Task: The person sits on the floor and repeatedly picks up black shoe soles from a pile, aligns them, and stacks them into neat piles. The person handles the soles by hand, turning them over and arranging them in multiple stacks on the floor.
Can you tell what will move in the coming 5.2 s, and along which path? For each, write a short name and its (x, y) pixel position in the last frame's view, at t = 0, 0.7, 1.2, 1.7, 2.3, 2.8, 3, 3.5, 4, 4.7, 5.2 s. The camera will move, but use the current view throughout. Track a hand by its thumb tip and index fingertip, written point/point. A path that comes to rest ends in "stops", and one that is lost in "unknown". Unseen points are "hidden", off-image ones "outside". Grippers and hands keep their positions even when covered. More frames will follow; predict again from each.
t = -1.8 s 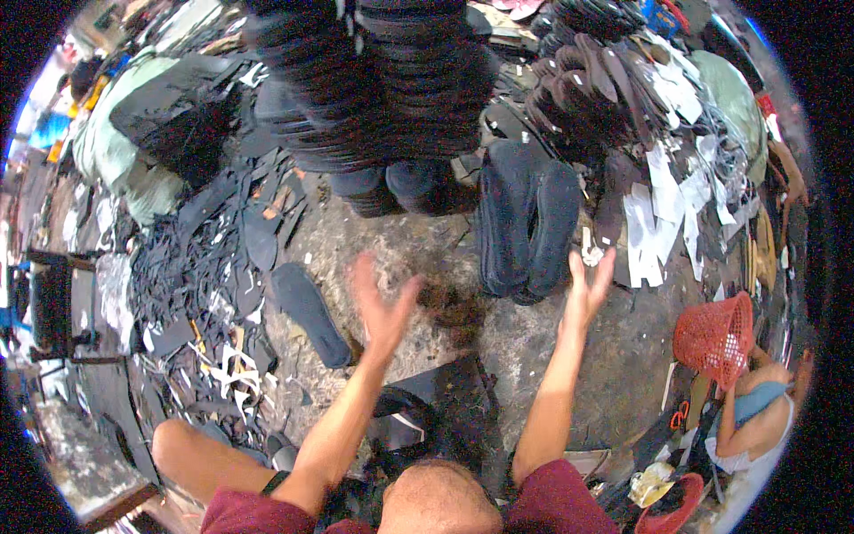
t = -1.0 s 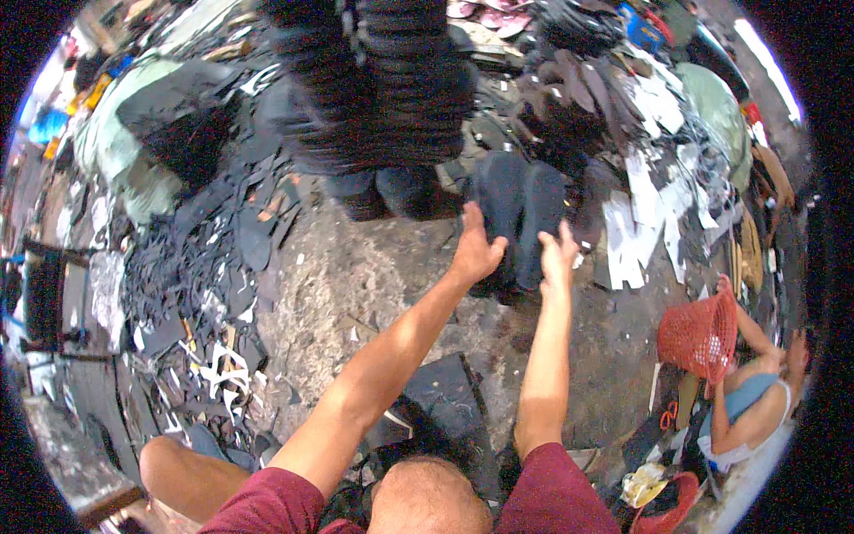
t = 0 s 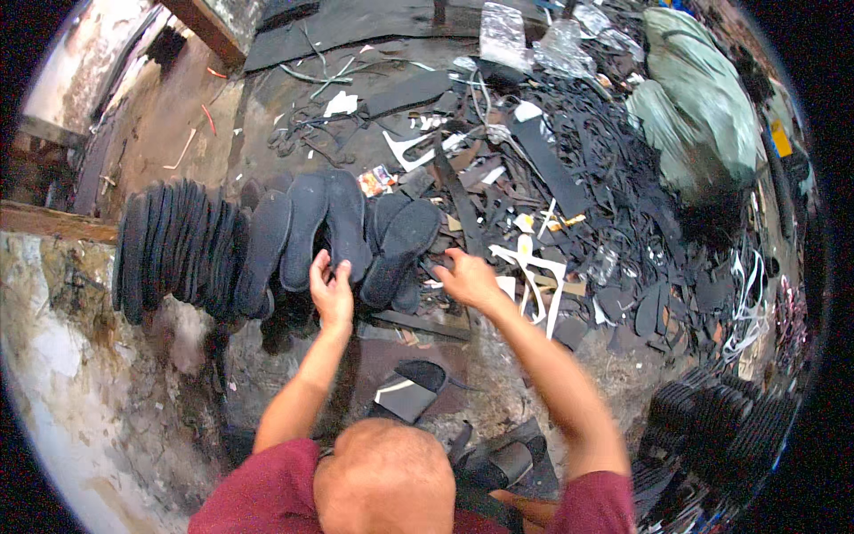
pair of black shoe soles: (400, 251) (516, 278) (614, 400) (627, 524) (653, 495) (653, 495) (653, 495) hidden hidden hidden hidden
black shoe sole: hidden (382, 230) (397, 263) (540, 377) (642, 526) (650, 524) (650, 524) hidden hidden hidden hidden
black shoe sole: hidden hidden hidden hidden (656, 476) (642, 453) (639, 500) (647, 487) (659, 480) hidden hidden
black shoe sole: hidden hidden hidden hidden hidden hidden hidden hidden (369, 229) (362, 191) (343, 223)
left hand: (347, 263)/(326, 250) (420, 284)/(413, 252) (385, 317)/(380, 270) (457, 366)/(530, 323) (584, 507)/(607, 497) (610, 438)/(636, 423) (574, 486)/(593, 481) (673, 414)/(694, 428) (290, 260)/(287, 230) (392, 226)/(376, 193) (341, 196)/(344, 183)
right hand: (433, 272)/(451, 253) (500, 325)/(546, 289) (584, 458)/(627, 419) (615, 517)/(621, 530) (620, 527)/(620, 530) (619, 510)/(624, 513) (599, 493)/(603, 487) (639, 467)/(656, 474) (652, 476)/(661, 488) (359, 296)/(383, 283) (339, 292)/(347, 289)

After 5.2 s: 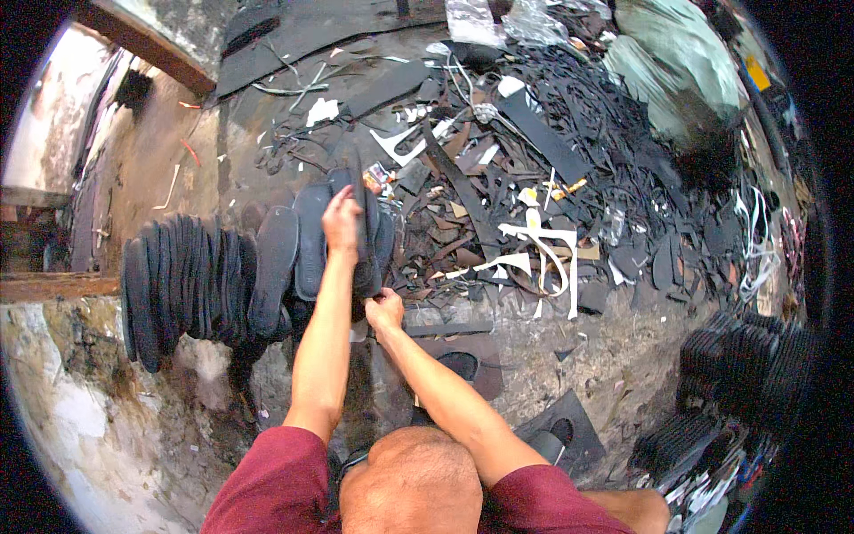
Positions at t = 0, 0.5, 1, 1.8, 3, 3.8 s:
black shoe sole: (358, 227) (569, 294) (671, 494) hidden hidden hidden
black shoe sole: hidden (406, 215) (584, 326) (618, 333) hidden (687, 476)
loose bunch of black soles: (307, 254) (307, 254) (307, 254) (307, 254) (366, 258) (588, 374)
left hand: (353, 200)/(353, 187) (398, 255)/(396, 224) (420, 259)/(426, 234) (496, 302)/(510, 262) (325, 273)/(294, 240) (554, 376)/(579, 306)
right hand: (364, 297)/(372, 293) (586, 349)/(589, 331) (656, 507)/(658, 506) (628, 347)/(637, 331) (360, 281)/(396, 236) (573, 422)/(566, 417)

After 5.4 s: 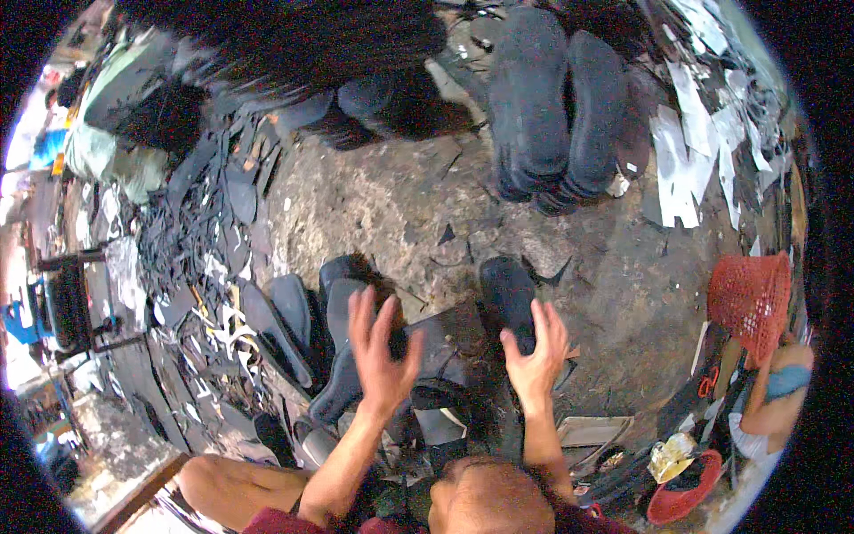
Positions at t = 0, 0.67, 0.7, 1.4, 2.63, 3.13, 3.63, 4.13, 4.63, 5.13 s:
loose bunch of black soles: (314, 334) (314, 334) (314, 334) (314, 334) (314, 334) (308, 319) (323, 329) (325, 346) (362, 331) hidden
small stack of black soles: hidden (472, 333) (452, 342) (460, 367) (435, 319) (346, 416) (346, 416) (454, 300) (466, 305) (466, 305)
small stack of black soles: (508, 300) (467, 295) (473, 294) (482, 274) (410, 298) (416, 299) (409, 308) (394, 301) (397, 316) (397, 316)
left hand: (418, 331)/(388, 294) (464, 325)/(441, 298) (458, 323)/(453, 299) (409, 327)/(369, 307) (418, 328)/(384, 306) (325, 364)/(292, 348) (344, 358)/(302, 337) (421, 320)/(378, 287) (387, 370)/(347, 328) (352, 322)/(293, 319)
right hand: (519, 325)/(545, 295) (495, 315)/(524, 285) (490, 322)/(519, 288) (489, 319)/(529, 278) (468, 306)/(504, 274) (310, 336)/(332, 288) (431, 322)/(457, 287) (486, 308)/(509, 288) (369, 362)/(392, 308) (528, 305)/(559, 289)

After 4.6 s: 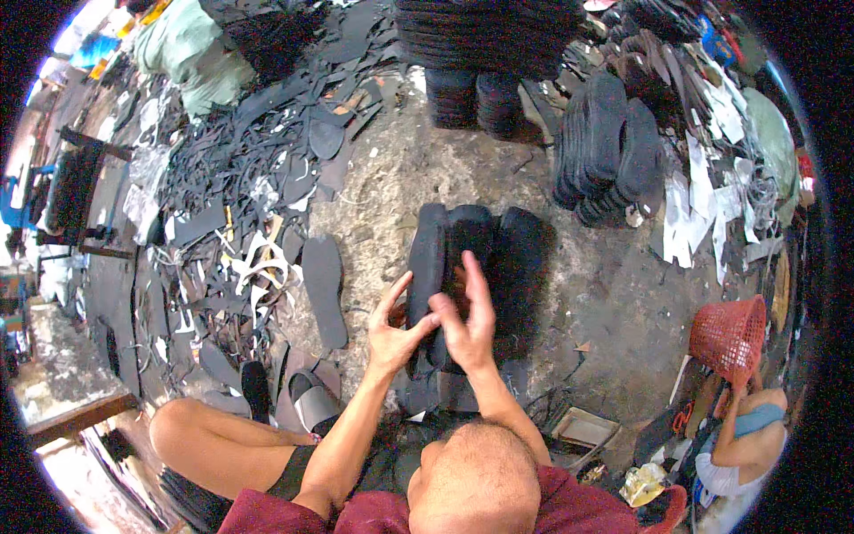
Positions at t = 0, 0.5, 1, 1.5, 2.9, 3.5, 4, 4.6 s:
small stack of black soles: (518, 274) (518, 274) (525, 276) (551, 290) (651, 122) (645, 112) stops
small stack of black soles: (468, 260) (468, 260) (459, 264) (489, 264) (505, 309) (500, 301) (607, 176) (613, 152)
left hand: (440, 318)/(407, 272) (399, 277)/(345, 256) (448, 259)/(412, 244) (501, 283)/(470, 245) (493, 341)/(496, 279) (490, 333)/(490, 265) (544, 58)/(519, 1) (188, 418)/(175, 408)
right hand: (435, 299)/(465, 256) (559, 294)/(584, 287) (529, 278)/(548, 258) (550, 299)/(591, 272) (674, 142)/(648, 93) (653, 127)/(653, 60) (680, 203)/(672, 184) (736, 203)/(743, 193)

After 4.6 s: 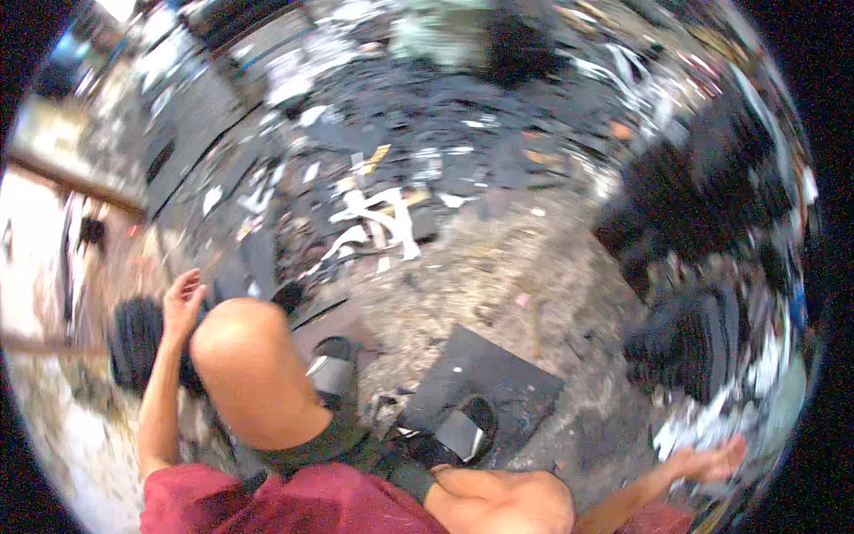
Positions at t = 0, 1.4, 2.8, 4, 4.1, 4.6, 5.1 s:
loose bunch of black soles: hidden (264, 302) (498, 302) (519, 308) (528, 325) (512, 316) (499, 313)
small stack of black soles: hidden hidden (598, 363) (602, 427) (602, 427) (596, 414) (596, 427)
small stack of black soles: hidden hidden (548, 374) (571, 394) (565, 400) (565, 400) (573, 393)
left hand: (202, 289)/(196, 271) (235, 321)/(247, 326) (487, 320)/(481, 279) (517, 345)/(531, 302) (522, 385)/(543, 344) (507, 355)/(526, 317) (499, 357)/(504, 319)
right hand: (737, 430)/(745, 426) (272, 304)/(306, 284) (559, 386)/(587, 378) (540, 403)/(561, 403) (535, 397)/(563, 392) (588, 428)/(612, 432) (553, 408)/(586, 403)

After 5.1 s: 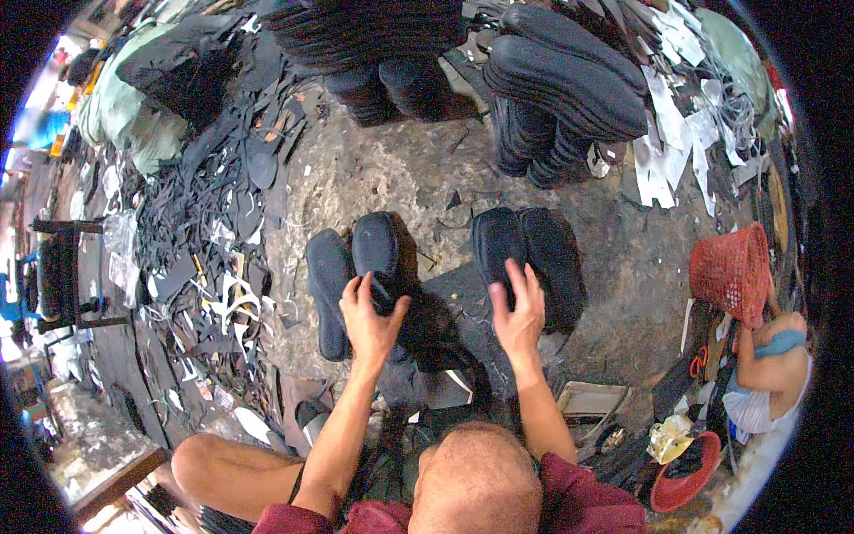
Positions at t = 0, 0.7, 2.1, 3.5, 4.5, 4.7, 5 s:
small stack of black soles: (554, 267) (564, 267) (557, 268) (622, 274) (584, 33) (581, 36) (598, 17)
small stack of black soles: (499, 260) (510, 270) (511, 266) (481, 284) (452, 280) (452, 272) (503, 213)
left hand: (401, 301)/(368, 273) (370, 298)/(332, 282) (515, 288)/(461, 269) (468, 322)/(424, 250) (443, 316)/(420, 254) (443, 311)/(423, 250) (464, 264)/(470, 169)
right hand: (494, 292)/(517, 258) (566, 273)/(585, 233) (557, 281)/(567, 255) (591, 291)/(632, 284) (609, 41)/(575, 8) (608, 43)/(583, 29) (670, 60)/outside

